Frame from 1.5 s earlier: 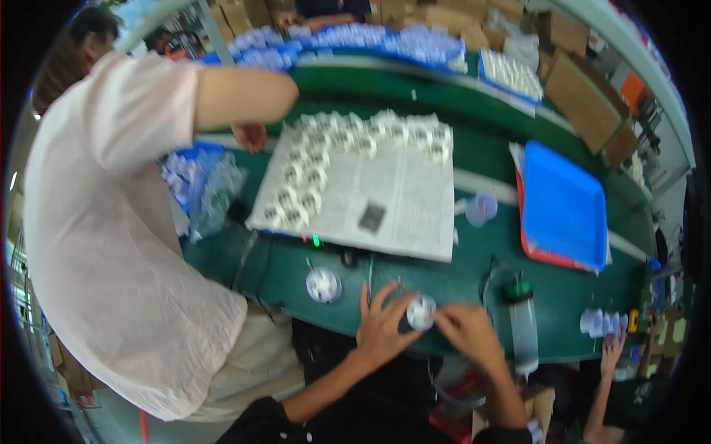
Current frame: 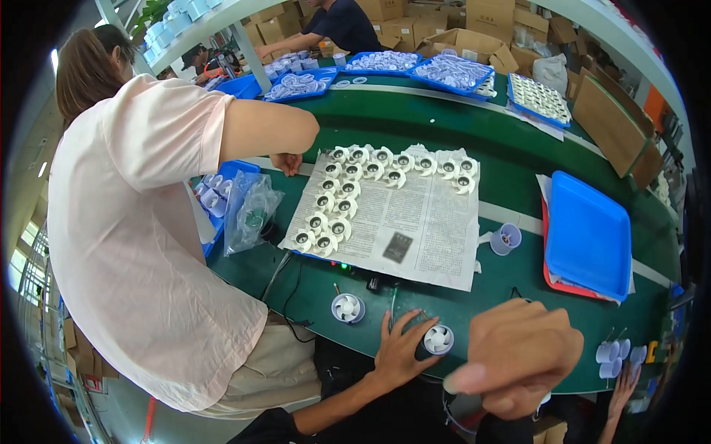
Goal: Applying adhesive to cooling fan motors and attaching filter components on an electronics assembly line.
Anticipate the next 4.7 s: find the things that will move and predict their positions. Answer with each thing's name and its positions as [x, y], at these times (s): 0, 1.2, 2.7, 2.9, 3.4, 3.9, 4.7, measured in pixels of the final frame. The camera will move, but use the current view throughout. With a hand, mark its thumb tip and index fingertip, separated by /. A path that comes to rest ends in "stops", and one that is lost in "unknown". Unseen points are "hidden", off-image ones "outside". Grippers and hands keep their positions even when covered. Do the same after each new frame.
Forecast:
lavender fan housing with white impeller: [438, 340] [430, 337] [436, 337] [442, 336] [400, 341] [323, 305] [327, 302]
left hand: [437, 351]/[437, 315] [431, 351]/[425, 316] [449, 341]/[446, 324] [458, 340]/[456, 324] [411, 338]/[412, 324] [329, 295]/[325, 283] [353, 299]/[306, 278]
right hand: [478, 413]/[458, 374] [633, 286]/[627, 296] unknown

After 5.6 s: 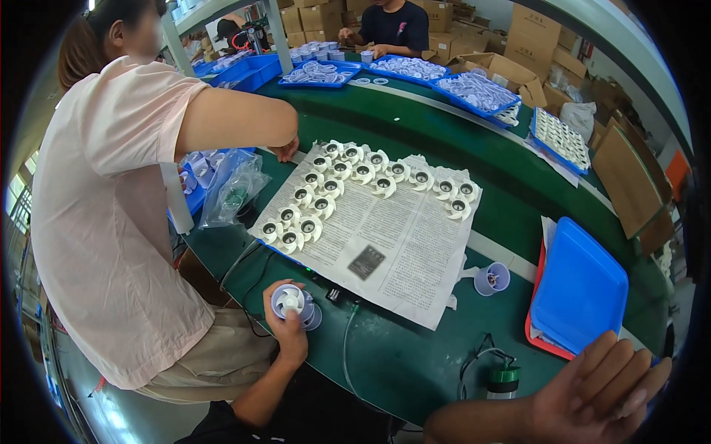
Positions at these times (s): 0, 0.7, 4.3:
lavender fan housing with white impeller: [313, 319] [313, 319] [279, 359]
left hand: [291, 307]/[287, 282] [249, 301]/[285, 288] [239, 354]/[301, 345]

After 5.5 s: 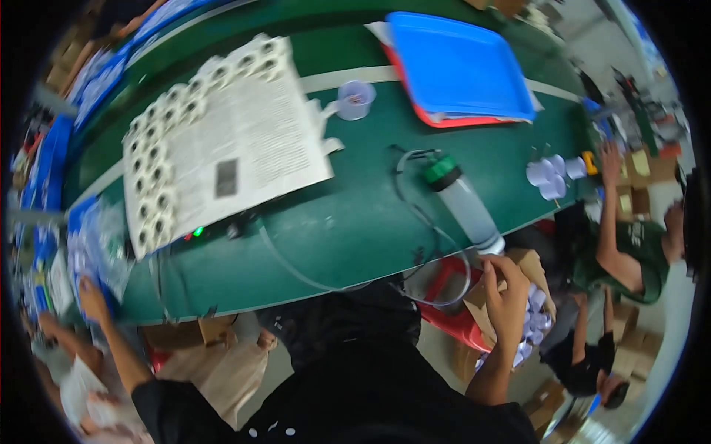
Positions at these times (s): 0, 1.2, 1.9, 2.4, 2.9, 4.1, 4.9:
adhesive dispenser syringe with green cap: [464, 205] [462, 256] [468, 244] [444, 245] [449, 252] [440, 247] [458, 270]
left hand: [85, 276]/[82, 278] [441, 229]/[454, 207] [478, 234]/[463, 202] [424, 204]/[433, 195] [444, 207]/[450, 198] [451, 235]/[460, 232] [469, 243]/[462, 231]
right hand: [490, 267]/[486, 263] [441, 274]/[471, 242] [451, 264]/[472, 229] [432, 274]/[449, 230] [439, 272]/[466, 233] [432, 290]/[442, 255] [479, 204]/[486, 198]

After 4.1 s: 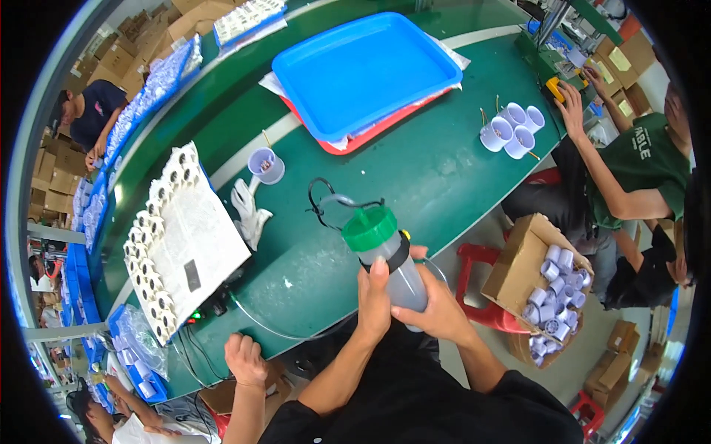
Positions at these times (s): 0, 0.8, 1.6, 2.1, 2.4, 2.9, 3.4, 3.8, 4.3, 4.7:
adhesive dispenser syringe with green cap: [391, 266] [414, 285] [404, 267] [407, 255] [437, 226] [363, 249] [386, 223] [389, 189] [388, 209] [391, 213]
left hand: [374, 260]/[405, 244] [413, 254]/[411, 241] [388, 237]/[403, 226] [337, 334]/[390, 346] [297, 341]/[332, 337] [361, 245]/[369, 230] [334, 262]/[349, 244] [270, 313]/[275, 317] [257, 313]/[265, 317] [253, 319]/[263, 321]
right hand: [391, 312]/[400, 272] [393, 217]/[405, 204] [422, 226]/[415, 201] [422, 293]/[423, 252] [447, 269]/[455, 223] [391, 280]/[384, 224] [415, 249]/[405, 198] [430, 194]/[414, 153] [437, 213]/[417, 165] [439, 213]/[433, 167]

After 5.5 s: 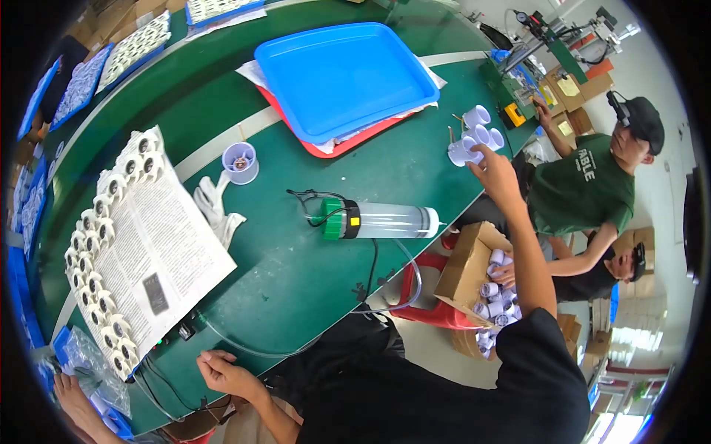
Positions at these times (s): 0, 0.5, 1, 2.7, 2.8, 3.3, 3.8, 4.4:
adhesive dispenser syringe with green cap: [380, 220] [380, 220] [380, 220] [360, 218] [359, 217] [453, 158] [422, 218] [431, 239]
lavender motor housing with wires: [463, 152] [331, 238] [275, 305] [277, 311] [276, 311] [281, 307] [272, 313] [272, 309]
left hand: [201, 351]/[223, 360] [247, 353]/[230, 350] [288, 320]/[241, 301] [297, 318]/[257, 297] [297, 318]/[256, 296] [305, 313]/[259, 290] [293, 320]/[250, 302] [459, 297]/[422, 250]
right hand: [470, 166]/[474, 155] [370, 260]/[366, 248] [402, 231]/[403, 215] [377, 232]/[364, 190] [378, 228]/[362, 185] [446, 161]/[457, 129] [418, 189]/[410, 168] [445, 210]/[414, 197]

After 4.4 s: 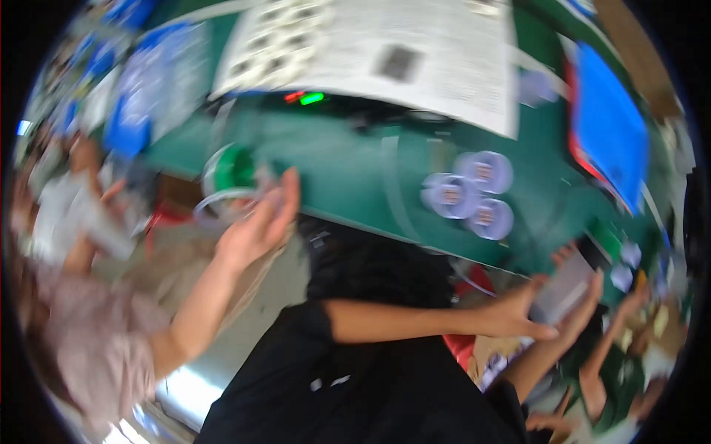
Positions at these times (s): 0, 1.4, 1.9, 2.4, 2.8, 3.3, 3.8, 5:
adhesive dispenser syringe with green cap: [570, 280] [579, 284] [584, 294] [591, 264] [559, 320] [558, 292] [554, 290] [563, 218]
left hand: [548, 335]/[547, 279] [553, 324]/[562, 278] [533, 337]/[543, 286] [441, 233]/[430, 193] [476, 285]/[477, 242] [519, 335]/[524, 271] [520, 329]/[517, 289] [447, 223]/[442, 175]
right hand: [597, 273]/[579, 243] [600, 243]/[582, 215] [625, 281]/[609, 242] [633, 273]/[619, 242] [601, 316]/[589, 288] [600, 290]/[584, 248] [589, 295]/[573, 243] [639, 269]/[627, 159]

